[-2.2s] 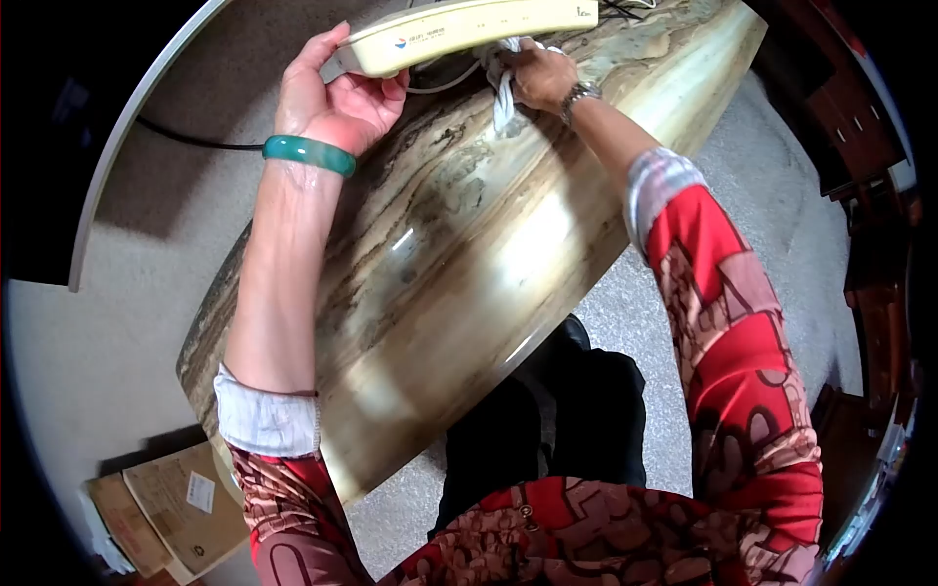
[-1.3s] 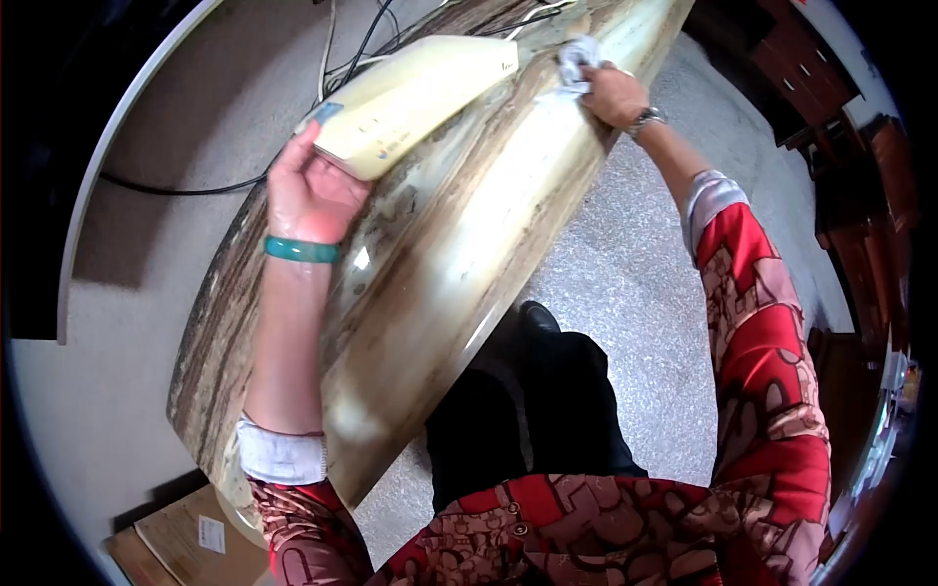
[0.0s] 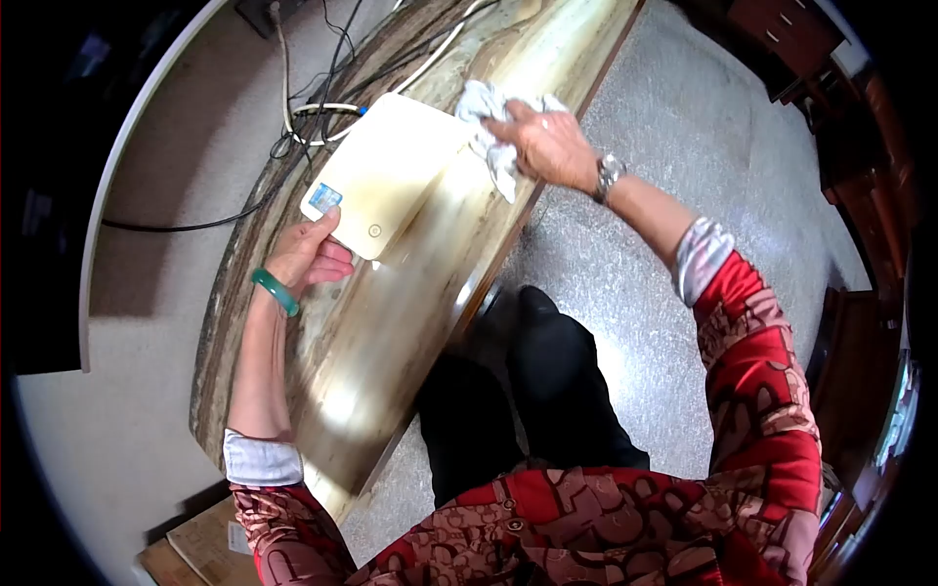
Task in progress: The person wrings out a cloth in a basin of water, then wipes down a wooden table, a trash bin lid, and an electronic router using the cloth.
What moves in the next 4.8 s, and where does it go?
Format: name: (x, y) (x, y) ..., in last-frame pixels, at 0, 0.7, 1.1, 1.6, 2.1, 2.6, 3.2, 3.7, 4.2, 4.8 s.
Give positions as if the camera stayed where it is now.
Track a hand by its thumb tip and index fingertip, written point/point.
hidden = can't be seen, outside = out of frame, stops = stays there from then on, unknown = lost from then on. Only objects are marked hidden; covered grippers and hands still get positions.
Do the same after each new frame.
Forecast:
white cloth: (488, 125) (488, 166) (290, 406) (326, 345) (286, 261) (211, 372) (199, 388) (281, 432) (237, 430) (295, 385)
left hand: (337, 206)/(347, 241) (313, 248)/(322, 277) (220, 427)/(219, 410) (390, 366)/(334, 318) (311, 269)/(279, 248) (229, 357)/(209, 356) (216, 383)/(197, 379) (321, 443)/(291, 426) (250, 430)/(227, 425) (347, 400)/(309, 371)
right hand: (519, 144)/(488, 124) (490, 204)/(488, 194) (295, 409)/(293, 401) (359, 271)/(350, 237) (377, 256)/(375, 238) (379, 253)/(378, 232) (396, 245)/(380, 230) stops

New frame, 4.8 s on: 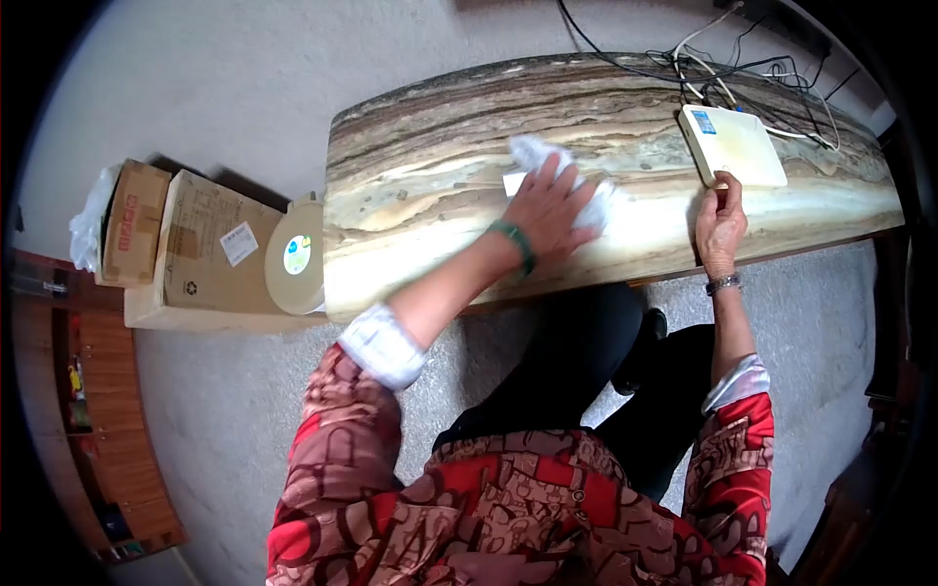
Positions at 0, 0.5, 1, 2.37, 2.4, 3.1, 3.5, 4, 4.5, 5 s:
white cloth: (564, 179) (361, 181) (540, 222) (508, 109) (479, 111) (589, 225) (567, 200) (786, 297) (815, 255) (821, 198)
left hand: (591, 232)/(590, 184) (380, 192)/(355, 172) (565, 258)/(554, 215) (525, 126)/(498, 96) (500, 120)/(472, 94) (586, 180)/(572, 145) (501, 227)/(473, 186) (600, 272)/(580, 208) (717, 263)/(740, 219) (709, 278)/(715, 224)
right hand: (714, 192)/(719, 174) (716, 193)/(718, 173) (713, 192)/(718, 172) (718, 196)/(719, 179) (718, 196)/(719, 178) (662, 194)/(675, 165) (547, 227)/(555, 200) (799, 303)/(785, 299) (826, 264)/(820, 260) (831, 181)/(834, 188)

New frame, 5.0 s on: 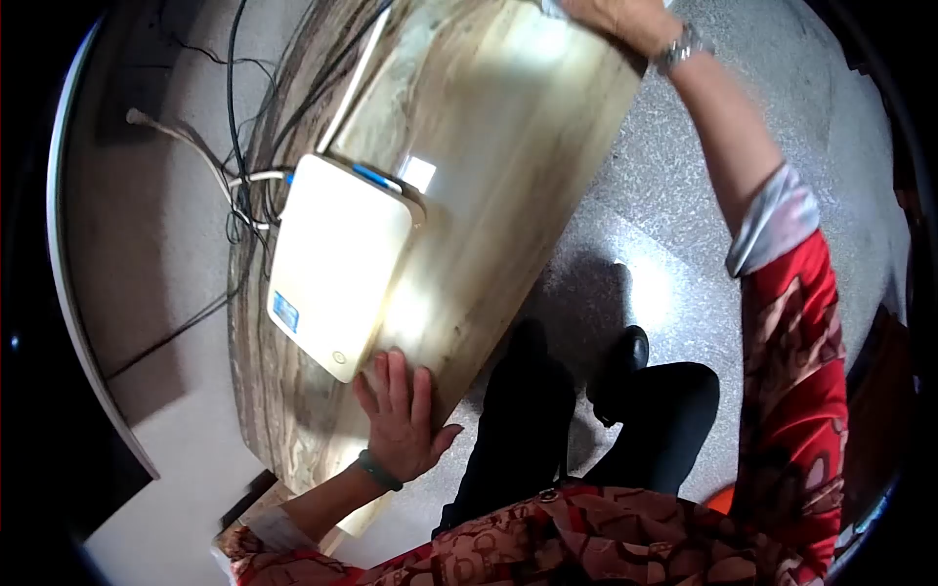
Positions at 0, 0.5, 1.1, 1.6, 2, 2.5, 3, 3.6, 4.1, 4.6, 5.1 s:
white cloth: (554, 7) (465, 14) (520, 32) outside (320, 20) outside outside outside outside outside outside
black and white cables: (344, 81) (344, 81) (344, 81) (349, 2) (300, 12) (400, 29) outside outside stops
left hand: (461, 430)/(415, 369) (463, 434)/(424, 370) (371, 256)/(345, 210) (325, 9)/(326, 12) (269, 22)/(272, 23) (375, 43)/(368, 30) outside outside outside outside outside
right hand: outside (453, 28)/outside (510, 78)/(500, 36) outside (306, 48)/(295, 38) outside outside unknown

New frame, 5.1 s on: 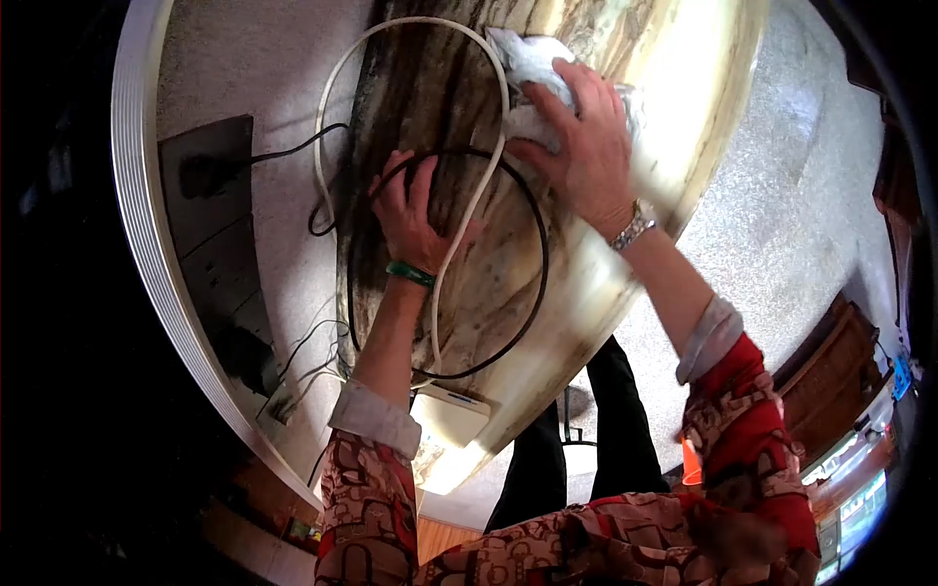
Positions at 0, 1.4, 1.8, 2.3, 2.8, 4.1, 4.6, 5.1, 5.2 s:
white cloth: (539, 85) (582, 237) (609, 173) (422, 233) (602, 272) (535, 384) (605, 210) (581, 291) (629, 252)
left hand: (485, 217)/(430, 156) (476, 205)/(440, 165) (455, 197)/(433, 166) (351, 352)/(366, 269) (449, 407)/(457, 337) (679, 197)/(676, 152) (684, 204)/(674, 149) stops
right hand: (527, 140)/(536, 89) (580, 291)/(573, 266) (583, 215)/(579, 185) (432, 254)/(424, 233) (606, 241)/(609, 213) (545, 352)/(539, 343) (600, 223)/(603, 206) (582, 287)/(569, 298) (638, 251)/(614, 263)

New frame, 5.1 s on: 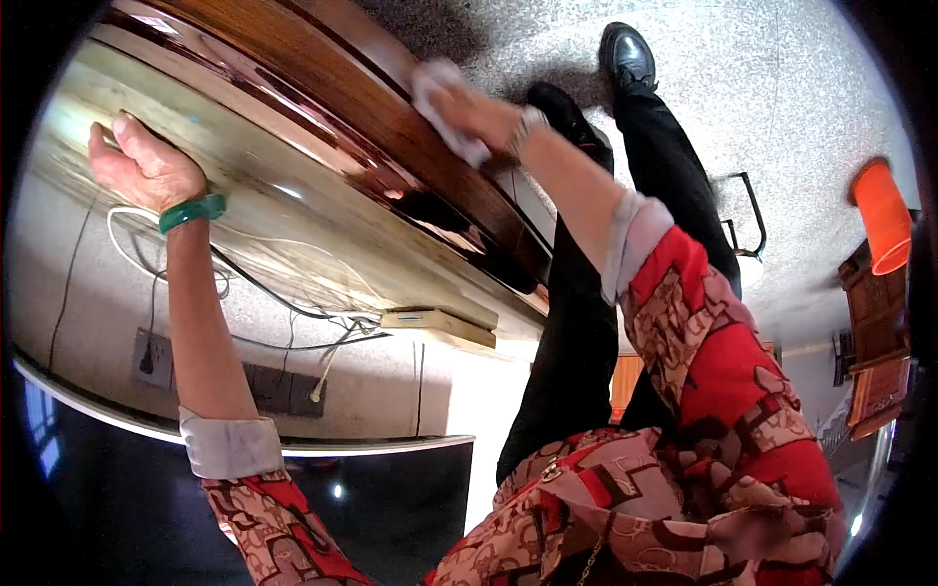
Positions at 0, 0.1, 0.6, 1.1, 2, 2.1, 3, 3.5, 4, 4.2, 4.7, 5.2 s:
white cloth: (443, 105) (355, 43) (500, 187) (280, 81) (145, 24) (151, 15) outside hidden outside hidden hidden hidden
left hand: (125, 115)/(97, 129) (126, 115)/(97, 129) (127, 113)/(97, 130) (128, 112)/(95, 131) (120, 113)/(86, 130) (119, 114)/(86, 130) (90, 100)/(66, 122) unknown
right hand: (426, 106)/(440, 125) (359, 26)/(365, 70) (502, 187)/(507, 193) (282, 100)/(275, 62) (165, 50)/(156, 25) (175, 49)/(165, 31) outside unknown

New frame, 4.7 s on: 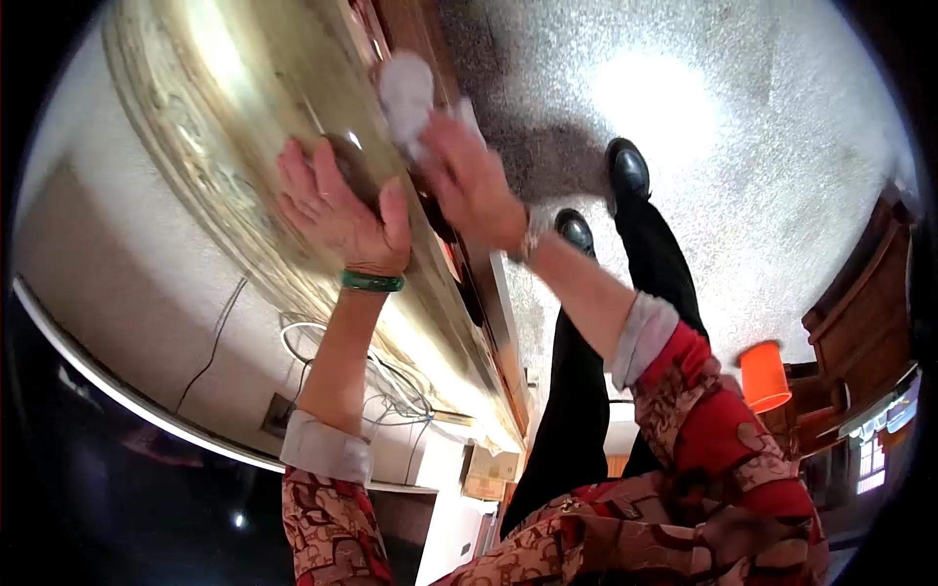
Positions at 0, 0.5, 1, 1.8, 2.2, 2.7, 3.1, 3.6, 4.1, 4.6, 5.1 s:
white cloth: (410, 100) (377, 24) (497, 237) (210, 30) (226, 119) (374, 282) (238, 235) (176, 144) (187, 222) (157, 184) hidden
left hand: (398, 182)/(321, 139) (393, 177)/(317, 139) (394, 177)/(317, 141) (385, 181)/(314, 146) (355, 193)/(297, 164) (292, 313)/(284, 306) (297, 324)/(280, 325) (293, 323)/(276, 322) (207, 221)/(202, 226) (220, 188)/(207, 214) (212, 193)/(204, 213)
right hand: (428, 143)/(428, 109) outside (496, 207)/(484, 200) (210, 13)/(181, 9) (249, 128)/(224, 117) (380, 320)/(367, 319) (256, 264)/(236, 256) (214, 229)/(194, 217) (223, 223)/(198, 206) (180, 182)/(163, 172) unknown

